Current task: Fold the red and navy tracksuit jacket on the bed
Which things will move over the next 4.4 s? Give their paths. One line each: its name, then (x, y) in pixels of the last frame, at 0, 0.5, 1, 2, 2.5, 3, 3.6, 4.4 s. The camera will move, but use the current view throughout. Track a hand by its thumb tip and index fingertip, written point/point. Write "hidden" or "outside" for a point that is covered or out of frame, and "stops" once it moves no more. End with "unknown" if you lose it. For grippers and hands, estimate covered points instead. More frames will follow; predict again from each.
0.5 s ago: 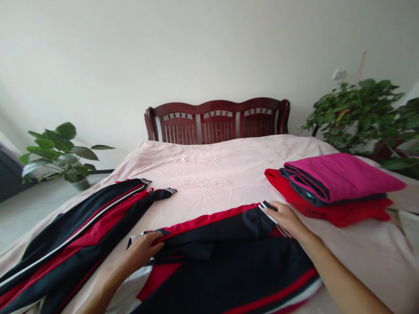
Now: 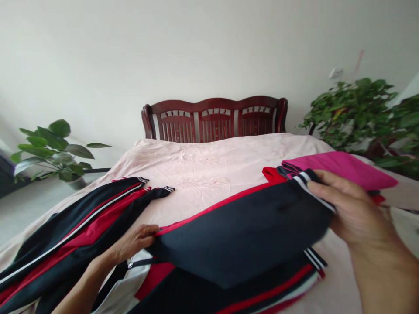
red and navy tracksuit jacket: (223, 266) (223, 259) (222, 259) (214, 255) (214, 238) (218, 245) (220, 251) (218, 247)
left hand: (154, 240)/(153, 243) (165, 234)/(160, 242) (165, 233)/(157, 239) (150, 236)/(147, 232) (149, 213)/(152, 213) (149, 216)/(154, 209) (184, 243)/(190, 222) (218, 246)/(218, 227)

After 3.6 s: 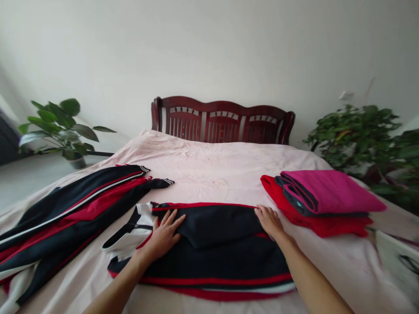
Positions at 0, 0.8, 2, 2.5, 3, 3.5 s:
left hand: (177, 233)/(185, 216) (209, 241)/(211, 224) (202, 245)/(204, 227) (183, 256)/(188, 234) (144, 240)/(144, 227) (131, 242)/(130, 229)
right hand: (257, 210)/(257, 206) (247, 222)/(249, 210) (292, 259)/(286, 248) (292, 259)/(286, 250) (292, 261)/(287, 251) (294, 260)/(289, 251)

